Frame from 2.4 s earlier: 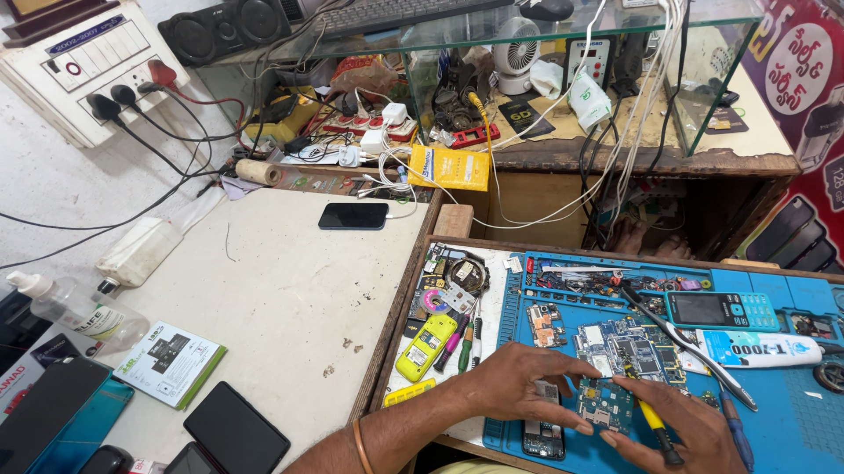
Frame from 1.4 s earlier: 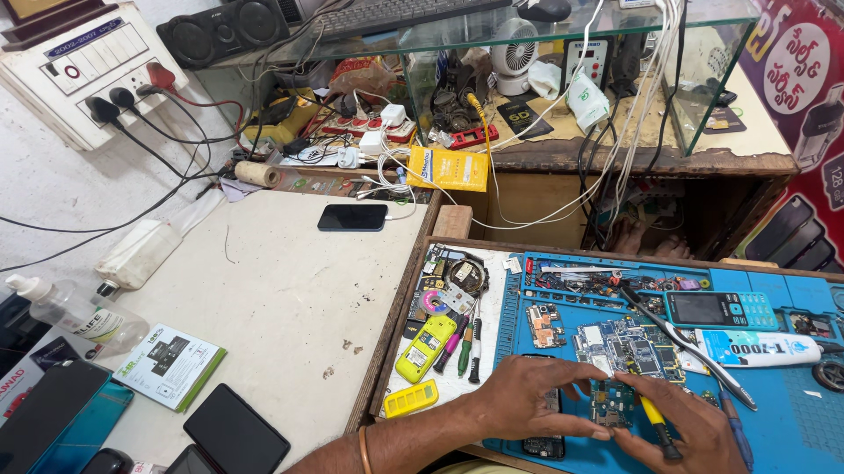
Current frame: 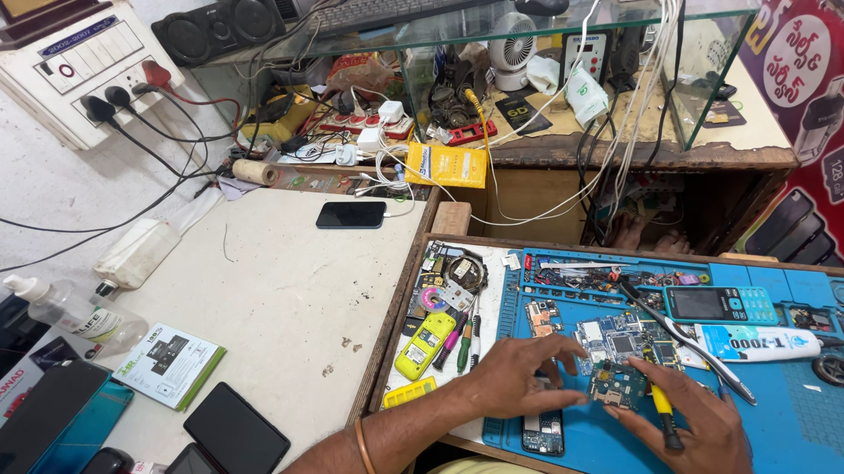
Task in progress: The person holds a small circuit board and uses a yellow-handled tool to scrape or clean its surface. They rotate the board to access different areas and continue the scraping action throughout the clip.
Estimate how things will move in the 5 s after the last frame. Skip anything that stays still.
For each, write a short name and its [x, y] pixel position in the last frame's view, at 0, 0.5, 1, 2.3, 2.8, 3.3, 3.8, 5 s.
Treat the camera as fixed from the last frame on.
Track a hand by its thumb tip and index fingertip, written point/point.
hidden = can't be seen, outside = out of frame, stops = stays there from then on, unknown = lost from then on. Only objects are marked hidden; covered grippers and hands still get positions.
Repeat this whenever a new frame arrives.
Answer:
small green circuit board: [618, 386] [620, 392] [585, 341] [581, 346] [601, 381] [604, 387] stops
yellow-handled screwdriver: [662, 404] [664, 412] [676, 418] [668, 422] [657, 410] [651, 405] stops
left hand: [578, 403]/[577, 360] [592, 427]/[604, 359] [572, 365]/[576, 315] [571, 367]/[574, 319] [580, 397]/[594, 353] [584, 406]/[597, 360] stops
right hand: [610, 415]/[633, 361] [621, 424]/[636, 365] [635, 417]/[645, 370] [641, 405]/[631, 373] [613, 421]/[628, 368] [610, 426]/[621, 365] [613, 428]/[623, 372] [605, 428]/[621, 370]

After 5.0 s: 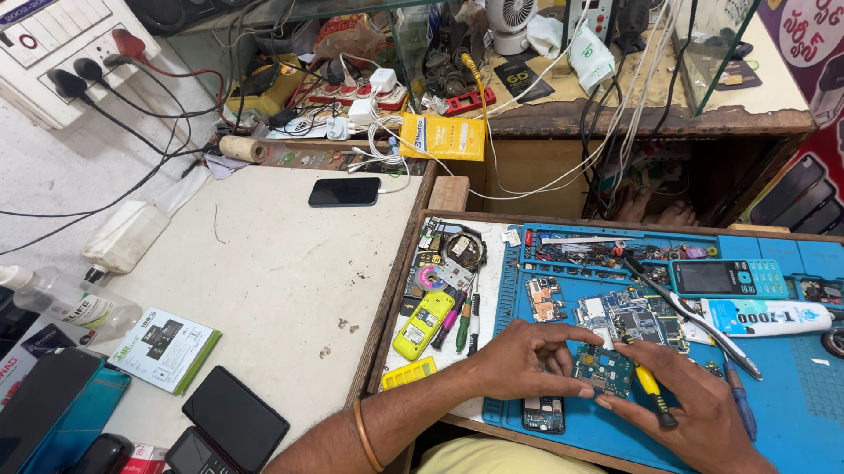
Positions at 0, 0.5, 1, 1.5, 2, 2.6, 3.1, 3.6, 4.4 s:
small green circuit board: [604, 370] [604, 366] [610, 363] [613, 365] [616, 365] [634, 356] [611, 375] stops
yellow-handled screwdriver: [650, 384] [650, 383] [654, 380] [659, 380] [660, 381] [682, 378] [653, 390] [654, 382] [655, 389]
left hand: [581, 390]/[598, 343] [581, 390]/[598, 336] [579, 384]/[591, 330] [569, 354]/[574, 317] [557, 321]/[556, 285] unknown
right hand: [605, 405]/[622, 347] [603, 400]/[621, 340] [605, 397]/[627, 340] [608, 396]/[634, 344] [616, 391]/[640, 345] [632, 390]/[660, 338] [610, 402]/[628, 349] stops

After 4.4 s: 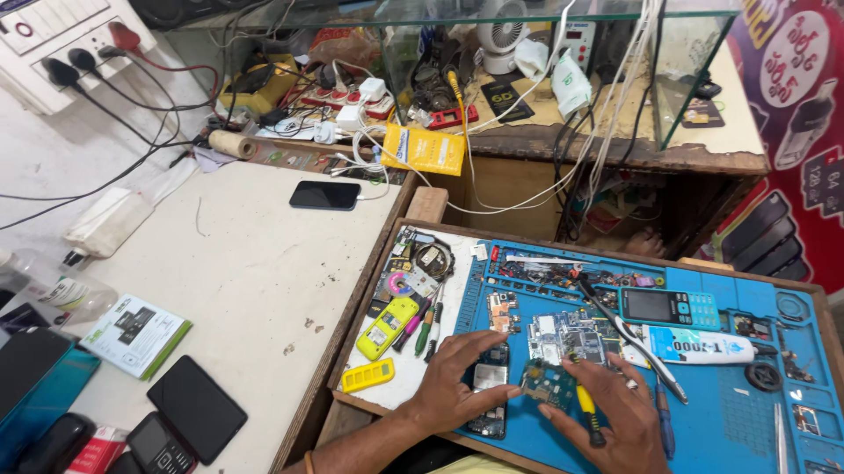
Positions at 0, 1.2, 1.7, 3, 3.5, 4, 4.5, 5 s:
small green circuit board: [549, 386] [571, 376] [569, 375] [572, 373] stops
yellow-handled screwdriver: [585, 403] [608, 401] stops
copper-shielded circuit board: [502, 312] [504, 331] [502, 320] [527, 331] [524, 326] [521, 320] [517, 321] [522, 288]
left hand: [515, 397]/[503, 335] [505, 338]/[514, 307] [505, 345]/[517, 294] [527, 349]/[513, 298] [527, 346]/[506, 295] [524, 340]/[502, 293] [522, 338]/[500, 295] [522, 310]/[501, 254]
right hand: [546, 410]/[566, 364] [563, 405]/[594, 360] [560, 406]/[590, 360] [564, 401]/[595, 358] [562, 402]/[592, 358] [562, 403]/[592, 358] [561, 405]/[591, 358] [566, 400]/[598, 354]

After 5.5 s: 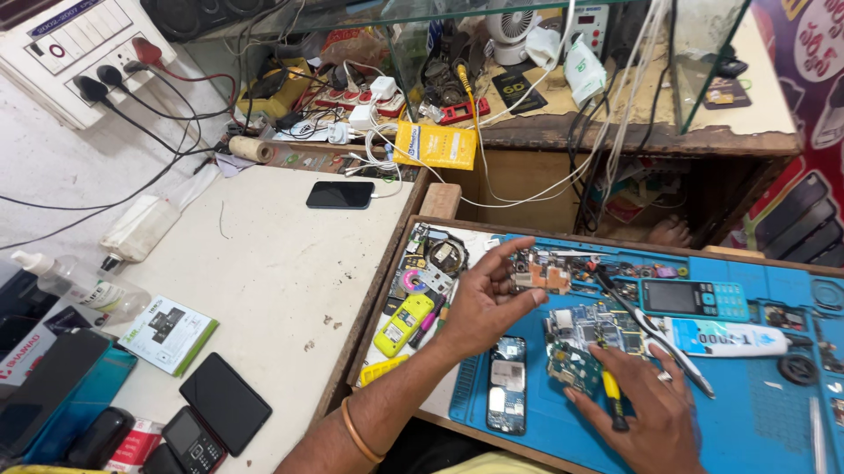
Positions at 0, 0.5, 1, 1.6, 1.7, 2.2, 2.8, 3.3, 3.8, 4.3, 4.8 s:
small green circuit board: [576, 369] [550, 377] stops
copper-shielded circuit board: [541, 275] [527, 307] [541, 352] [553, 353] [555, 354] [557, 354] [566, 359] [565, 355] [551, 358] [550, 358] [558, 363]
left hand: [538, 297]/[530, 241] [518, 328]/[517, 273] [521, 365]/[539, 315] [519, 345]/[536, 316] [521, 346]/[536, 321] [523, 348]/[538, 323] [531, 356]/[545, 334] [528, 352]/[540, 330] [516, 344]/[522, 344] [520, 357]/[529, 344] [527, 355]/[533, 346]
right hand: [571, 395]/[598, 348] [566, 402]/[587, 347] [556, 382]/[579, 336] [561, 390]/[580, 344] [564, 390]/[582, 345] [564, 389]/[587, 341] [594, 371]/[593, 362] [596, 376]/[596, 361] [580, 387]/[585, 364] [580, 387]/[581, 371] [590, 375]/[589, 365]

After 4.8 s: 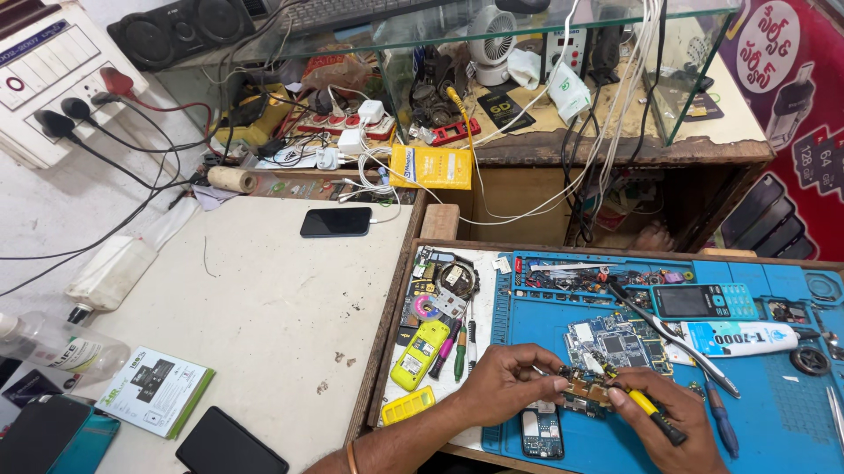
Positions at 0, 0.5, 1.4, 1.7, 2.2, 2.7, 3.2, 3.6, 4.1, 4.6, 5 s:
right hand: [619, 396]/[615, 386] [624, 389]/[619, 382] [618, 392]/[614, 384] [610, 402]/[606, 393] [617, 394]/[616, 390] [615, 400]/[614, 395] [624, 401]/[613, 394] [611, 399]/[609, 393] [604, 408]/[602, 402] [605, 407]/[604, 399] [597, 410]/[600, 402]

